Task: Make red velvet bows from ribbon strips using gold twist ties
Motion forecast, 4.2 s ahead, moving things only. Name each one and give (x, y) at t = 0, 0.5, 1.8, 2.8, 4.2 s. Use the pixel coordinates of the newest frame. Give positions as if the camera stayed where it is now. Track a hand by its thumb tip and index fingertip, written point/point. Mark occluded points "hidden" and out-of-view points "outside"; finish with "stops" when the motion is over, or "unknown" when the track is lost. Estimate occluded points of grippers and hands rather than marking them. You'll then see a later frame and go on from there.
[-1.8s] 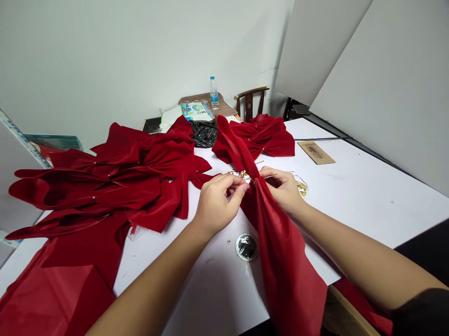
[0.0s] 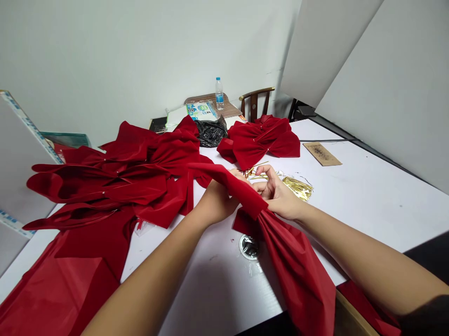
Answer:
red velvet bow with gold twist tie: (261, 209) (257, 188) (263, 186) (262, 185) (257, 190)
left hand: (244, 193)/(248, 195) (246, 187)/(250, 186) (251, 185)/(253, 186) (243, 186)/(250, 185) (249, 191)/(252, 197)
right hand: (254, 203)/(258, 178) (254, 188)/(256, 180) (257, 185)/(259, 177) (257, 187)/(259, 187) (250, 190)/(252, 192)

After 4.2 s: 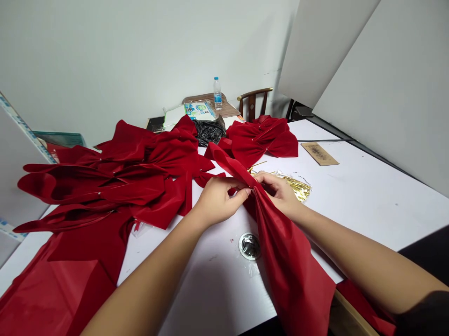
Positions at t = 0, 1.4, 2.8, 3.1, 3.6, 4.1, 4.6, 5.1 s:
left hand: (248, 191)/(252, 196) (248, 192)/(251, 189) (244, 180)/(247, 177) (248, 191)/(256, 186) (249, 190)/(251, 193) (255, 182)/(253, 193) (249, 189)/(257, 186) (249, 191)/(253, 193)
right hand: (250, 190)/(252, 192) (253, 189)/(251, 190) (257, 185)/(257, 182) (254, 190)/(253, 187) (251, 190)/(249, 191) (259, 185)/(254, 186) (255, 189)/(254, 185) (250, 195)/(254, 193)

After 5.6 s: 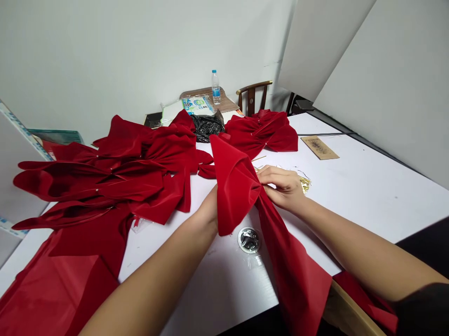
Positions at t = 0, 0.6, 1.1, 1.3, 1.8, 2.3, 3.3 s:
red velvet bow with gold twist tie: (260, 189) (260, 180) (255, 188) (257, 188) (260, 189) (254, 202) (258, 183)
left hand: (256, 176)/(250, 188) (248, 182)/(253, 180) (246, 185)/(248, 188) (251, 188)/(247, 190) (258, 188)/(247, 187) (253, 196)/(242, 188) (262, 184)/(256, 194)
right hand: (259, 185)/(253, 188) (252, 187)/(252, 182) (248, 189)/(249, 189) (254, 184)/(250, 187) (254, 185)/(255, 186) (248, 202)/(247, 201) (264, 183)/(255, 181)

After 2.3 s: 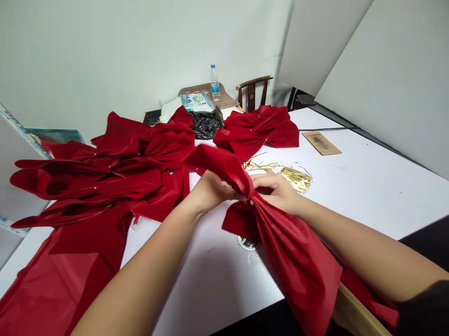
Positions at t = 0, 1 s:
red velvet bow with gold twist tie: (253, 199) (257, 179)
left hand: (252, 193)/(241, 185) (261, 180)/(255, 190)
right hand: (246, 199)/(246, 198) (263, 179)/(253, 177)

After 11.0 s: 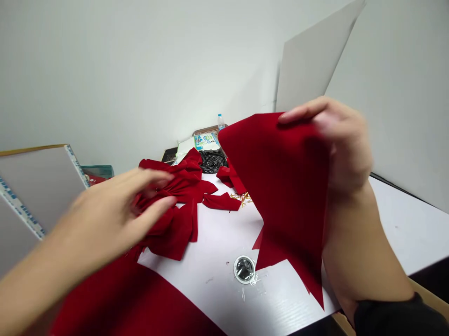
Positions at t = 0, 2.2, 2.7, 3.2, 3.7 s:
notched red velvet ribbon strip: (288, 191) (202, 184) (204, 184) (203, 182) (184, 193)
right hand: (309, 118)/(285, 123) (275, 170)/(279, 167) (276, 171)/(280, 168) (277, 168)/(279, 169) (259, 170)/(260, 151)

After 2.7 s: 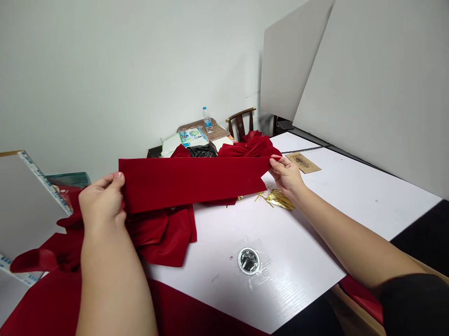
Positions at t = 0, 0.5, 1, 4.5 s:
notched red velvet ribbon strip: (198, 181) (196, 180) (181, 193) hidden
wide red velvet strip: (160, 310) (160, 310) (160, 310) (261, 255)
right hand: (270, 160)/(273, 157) (271, 158)/(272, 158) (258, 161)/(257, 141) (347, 181)/(347, 182)

